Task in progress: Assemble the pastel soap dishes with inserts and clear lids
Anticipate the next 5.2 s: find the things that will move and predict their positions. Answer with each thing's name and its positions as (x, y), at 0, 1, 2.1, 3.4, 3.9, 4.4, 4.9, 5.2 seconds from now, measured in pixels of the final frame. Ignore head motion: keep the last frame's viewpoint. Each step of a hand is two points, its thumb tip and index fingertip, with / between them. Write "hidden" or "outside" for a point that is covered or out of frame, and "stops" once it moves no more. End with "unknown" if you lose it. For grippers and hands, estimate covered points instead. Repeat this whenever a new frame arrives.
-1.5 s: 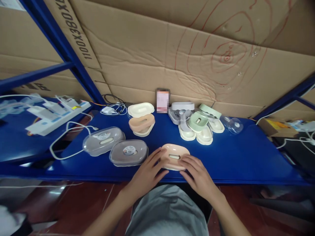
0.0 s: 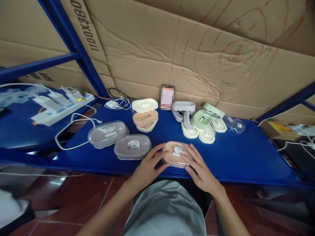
gray soap dish with clear lid: (108, 134) (110, 126) (110, 119) stops
gray soap dish with clear lid: (132, 146) (125, 143) (122, 131) stops
peach slotted insert: (176, 155) (150, 167) (131, 151) stops
clear lid with sticker: (177, 153) (150, 165) (131, 149) stops
cream soap dish base: (146, 127) (146, 127) (158, 130) (171, 150) (176, 162) hidden hidden hidden
gray slotted insert: (187, 122) (187, 122) (187, 122) (191, 128) (176, 153) stops
left hand: (166, 163)/(169, 153) (118, 152)/(113, 137) (133, 158)/(132, 149) (166, 163)/(172, 158) (167, 165)/(171, 154) (168, 166)/(172, 160) stops
right hand: (186, 169)/(181, 154) (159, 181)/(152, 168) (156, 140)/(153, 138) (199, 135)/(198, 130) (186, 167)/(179, 160) (197, 152)/(191, 146) (190, 114)/(195, 108) (193, 116)/(194, 110)

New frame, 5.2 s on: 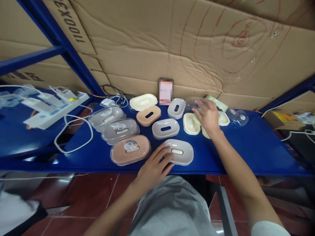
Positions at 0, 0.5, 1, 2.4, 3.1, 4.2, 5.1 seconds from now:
gray slotted insert: (178, 152) (179, 155) (206, 159) (245, 143) stops
clear lid with sticker: (197, 105) (180, 153) (207, 157) (246, 141) stops
cream soap dish base: (191, 124) (191, 124) (191, 124) (187, 156) (186, 155) hidden hidden
gray slotted insert: (165, 128) (165, 128) (165, 128) (183, 146) (185, 146) (182, 149) (181, 150)
clear lid with sticker: hidden hidden hidden (189, 109) (189, 109) (190, 112) (181, 129)
left hand: (172, 164)/(175, 156) (173, 165)/(170, 145) (174, 166)/(174, 149) (179, 161)/(182, 154) (178, 160)/(181, 153) (177, 161)/(179, 156) (175, 160)/(176, 155)
right hand: (194, 110)/(195, 104) (183, 167)/(181, 154) (211, 170)/(211, 158) (194, 158)/(190, 143) (194, 155)/(189, 143) (183, 119)/(186, 113) (185, 135)/(182, 126)

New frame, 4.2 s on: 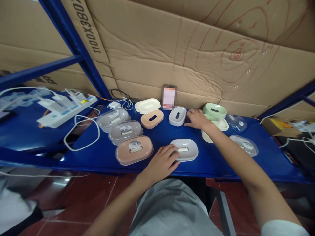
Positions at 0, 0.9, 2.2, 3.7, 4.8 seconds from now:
gray slotted insert: (184, 150) (182, 151) (211, 158) (246, 153) (246, 153)
clear lid with sticker: (191, 117) (183, 132) (212, 157) (247, 151) (247, 151)
green slotted insert: (213, 118) (213, 118) (213, 118) (203, 132) (184, 146)
cream soap dish base: (202, 127) (202, 127) (202, 127) (196, 139) (184, 154)
gray slotted insert: (178, 115) (178, 115) (178, 115) (172, 130) (162, 134)
left hand: (178, 162)/(180, 158) (177, 161)/(178, 156) (179, 166)/(183, 147) (179, 147)/(184, 135) (180, 159)/(181, 154)
right hand: (184, 123)/(187, 117) (186, 138)/(183, 130) (214, 172)/(213, 158) (204, 139)/(201, 135) (189, 159)/(184, 150)

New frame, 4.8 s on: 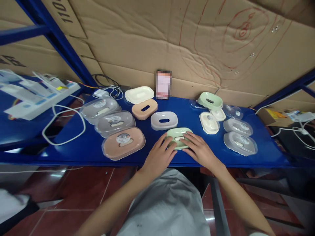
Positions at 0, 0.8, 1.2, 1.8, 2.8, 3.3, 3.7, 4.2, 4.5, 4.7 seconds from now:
green slotted insert: (179, 138) (180, 139) (179, 141) (179, 143) (239, 153) (236, 149) (234, 143) stops
clear lid with sticker: (196, 104) (183, 114) (184, 120) (180, 141) (240, 151) (237, 147) (235, 141) stops
gray slotted insert: (164, 121) (164, 121) (164, 121) (164, 121) (164, 121) (158, 126) (172, 131) (172, 132) (171, 132) (173, 130)
cream soap dish base: (209, 123) (209, 123) (209, 123) (209, 123) (209, 123) (209, 123) (209, 123) (196, 131) (195, 132) (191, 136)
clear lid with sticker: hidden hidden hidden (210, 122) (210, 122) (210, 122) (210, 122) (200, 127) (205, 120) (206, 121)
left hand: (175, 151)/(176, 146) (174, 152)/(176, 147) (173, 152)/(175, 142) (174, 152)/(174, 136) (133, 155)/(136, 150) (167, 143)/(173, 133) (171, 144)/(177, 137) (168, 142)/(173, 139) stops
right hand: (184, 150)/(179, 141) (183, 122)/(183, 111) (187, 124)/(185, 118) (182, 154)/(180, 139) (239, 162)/(245, 150) (235, 157)/(242, 146) (216, 137)/(220, 127) (203, 133)/(204, 125) (202, 134)/(200, 128) (192, 148)/(188, 141)

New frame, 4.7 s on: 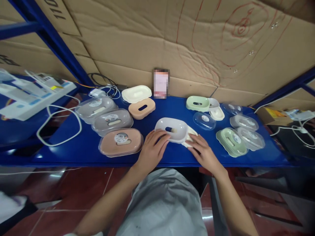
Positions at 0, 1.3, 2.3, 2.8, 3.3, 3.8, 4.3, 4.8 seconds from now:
gray slotted insert: (171, 130) (176, 138) (187, 117) (190, 115) stops
cream soap dish base: (189, 136) (176, 146) hidden hidden hidden hidden hidden hidden
clear lid with sticker: (204, 121) (195, 128) (187, 115) (190, 113) stops
peach slotted insert: (142, 108) (142, 108) (142, 108) (157, 115) (162, 125) (186, 153) (203, 148) (170, 147)
cream soap dish base: (137, 94) (137, 94) (137, 94) (137, 94) (144, 109) (157, 122) (175, 147) hidden
left hand: (166, 142)/(171, 137) (169, 146)/(169, 130) (150, 150)/(155, 142) (138, 146)/(141, 140) (135, 147)/(139, 142) (153, 154)/(163, 146) (167, 157)/(176, 152) (168, 158)/(173, 143)
right hand: (190, 148)/(186, 141) (195, 139)/(195, 127) (189, 126)/(183, 113) (151, 122)/(153, 120) (145, 115)/(144, 112) (181, 153)/(178, 138) (198, 157)/(200, 145) (168, 162)/(165, 148)

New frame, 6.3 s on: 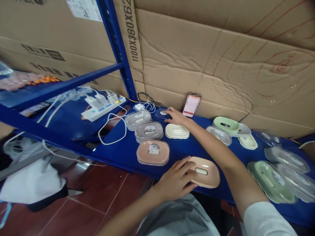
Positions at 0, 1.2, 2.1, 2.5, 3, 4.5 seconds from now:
peach slotted insert: (202, 172) (206, 171) (201, 148) (184, 126) stops
clear lid with sticker: (164, 113) (204, 168) (202, 145) (185, 124) stops
cream soap dish base: (177, 131) (177, 131) (190, 127) (198, 166) (198, 165) (198, 170)
green slotted insert: (226, 125) (226, 125) (226, 125) (227, 124) (220, 141) (199, 161)
left hand: (196, 187)/(199, 176) (194, 180)/(195, 160) (183, 140)/(183, 138) (184, 174)/(193, 174) (189, 172)/(195, 163) (189, 170)/(193, 162)
right hand: (165, 121)/(164, 112) (210, 185)/(206, 173) (202, 157)/(200, 145) (224, 131)/(218, 124) (227, 154)/(222, 146) (279, 130)/(286, 132)

